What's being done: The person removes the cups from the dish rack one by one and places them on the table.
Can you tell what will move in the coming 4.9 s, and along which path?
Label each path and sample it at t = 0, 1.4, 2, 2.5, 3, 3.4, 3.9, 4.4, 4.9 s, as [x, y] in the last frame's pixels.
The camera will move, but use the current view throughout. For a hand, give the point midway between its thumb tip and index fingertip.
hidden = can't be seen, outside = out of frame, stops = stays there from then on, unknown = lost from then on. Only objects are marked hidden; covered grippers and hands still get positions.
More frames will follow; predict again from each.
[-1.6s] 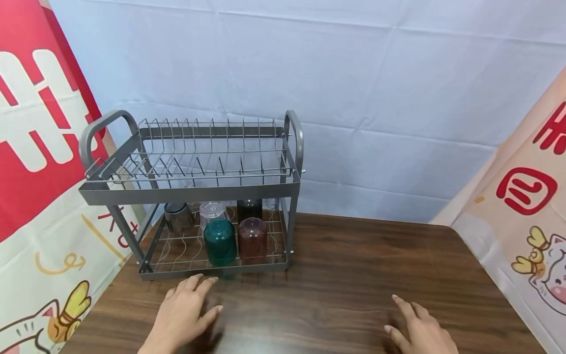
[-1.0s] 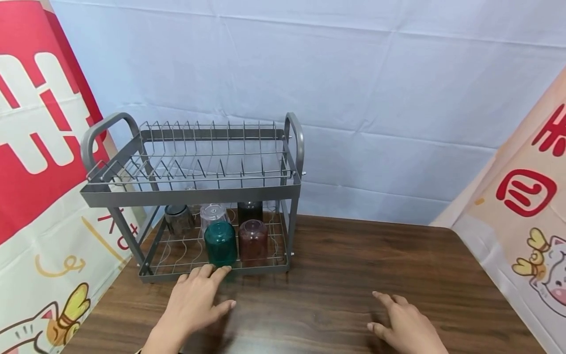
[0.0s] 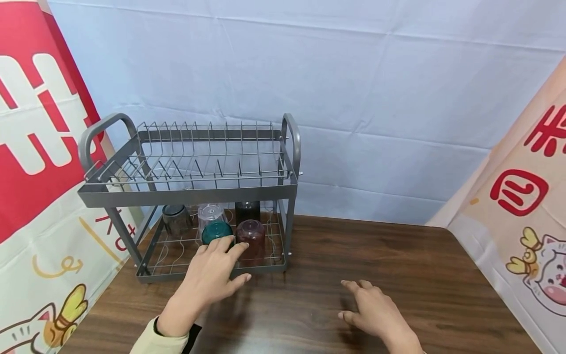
pink translucent cup: [251, 241] [251, 241] [254, 238] [255, 237] [257, 232] [257, 231] [257, 236] [258, 244] [262, 249]
left hand: [255, 260] [267, 232] [269, 232] [270, 233] [270, 233] [272, 228] [271, 231] [267, 235] [264, 241]
right hand: [346, 299] [325, 286] [313, 277] [305, 277] [305, 278] [306, 272] [302, 269] [300, 269] [305, 268]

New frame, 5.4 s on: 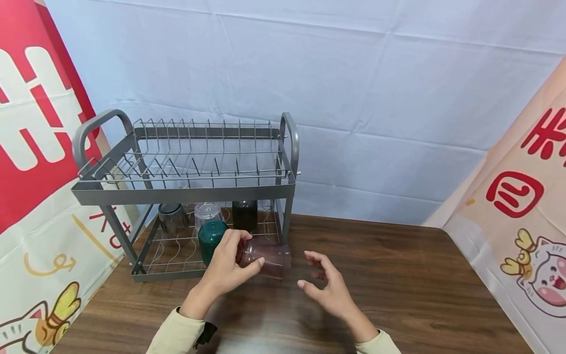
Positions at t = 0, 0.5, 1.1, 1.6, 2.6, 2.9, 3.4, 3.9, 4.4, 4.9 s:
pink translucent cup: [265, 259] [274, 265] [283, 270] [284, 269] [303, 268] [308, 263] [311, 253] [311, 247] [308, 242] [304, 237]
left hand: [263, 249] [268, 257] [276, 263] [278, 263] [269, 259] [265, 254] [255, 247] [250, 240] [245, 238] [242, 235]
right hand: [309, 266] [311, 265] [306, 266] [307, 265] [319, 255] [321, 249] [320, 241] [319, 234] [316, 230] [311, 224]

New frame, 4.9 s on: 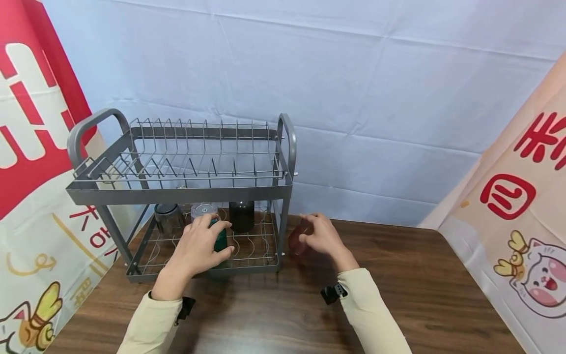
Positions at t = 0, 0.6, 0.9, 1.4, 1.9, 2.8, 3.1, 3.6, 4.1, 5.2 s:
pink translucent cup: [301, 238] [298, 232] [298, 229] [297, 225] stops
teal translucent cup: [216, 242] [214, 243] [215, 244] [214, 244] [214, 243] [213, 240] [214, 240] [221, 243] [229, 244] [240, 247]
right hand: [307, 225] [302, 218] [300, 215] [297, 211] [297, 210] [298, 206] [300, 209] [303, 218] [310, 231] [317, 241]

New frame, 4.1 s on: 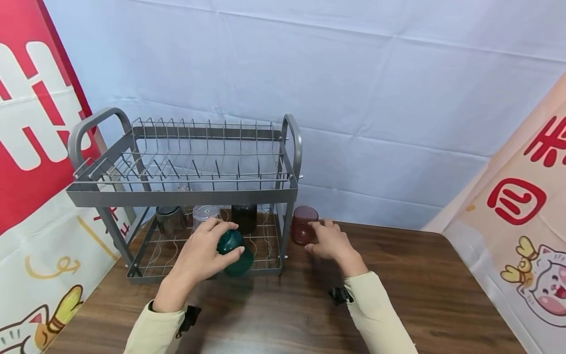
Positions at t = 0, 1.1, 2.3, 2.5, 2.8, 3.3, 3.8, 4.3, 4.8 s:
teal translucent cup: [235, 253] [246, 255] [262, 263] [266, 264] [271, 268] [276, 269] [281, 269] [284, 270] [287, 270]
left hand: [247, 238] [248, 247] [256, 253] [260, 255] [264, 261] [267, 263] [271, 264] [274, 266] [276, 265]
right hand: [314, 234] [321, 245] [318, 260] [316, 265] [318, 267] [319, 268] [314, 265] stops

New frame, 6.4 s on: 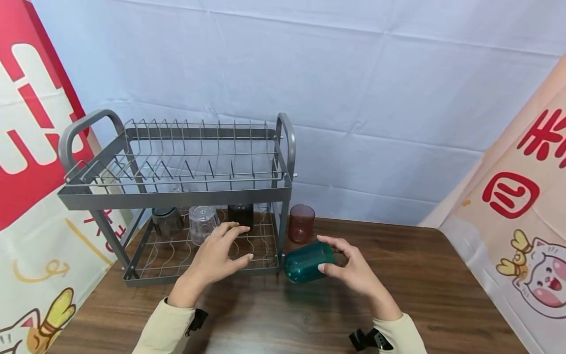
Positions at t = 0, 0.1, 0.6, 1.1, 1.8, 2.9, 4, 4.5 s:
teal translucent cup: [310, 263] [312, 264] [318, 256] [320, 247] [324, 241] [327, 231] [328, 227] [329, 226]
left hand: [257, 243] [256, 241] [255, 231] [254, 221] [259, 213] [260, 207] [257, 201] [258, 195]
right hand: [325, 252] [325, 252] [324, 244] [324, 236] [328, 228] [331, 218] [328, 214] [330, 213]

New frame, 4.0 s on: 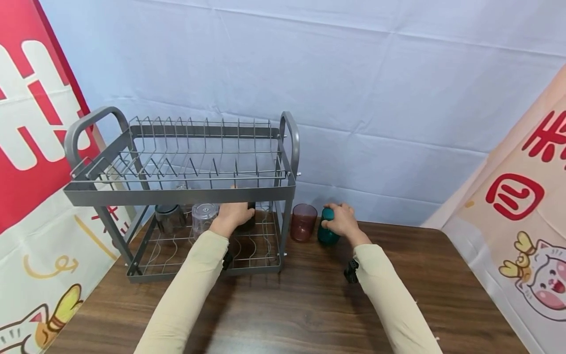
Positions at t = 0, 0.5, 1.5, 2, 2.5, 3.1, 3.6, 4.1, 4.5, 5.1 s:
dark smoky black cup: [248, 214] [248, 214] [250, 220] [251, 223] [250, 229] [248, 236] [254, 241] [262, 247] [264, 250] [270, 254]
left hand: [259, 199] [260, 194] [259, 213] [261, 216] [262, 214] [261, 225] [268, 231] [277, 237] [278, 241] [275, 242]
right hand: [330, 213] [332, 212] [335, 223] [332, 232] [332, 240] [326, 252] [320, 263] [313, 269] [307, 270] [307, 267]

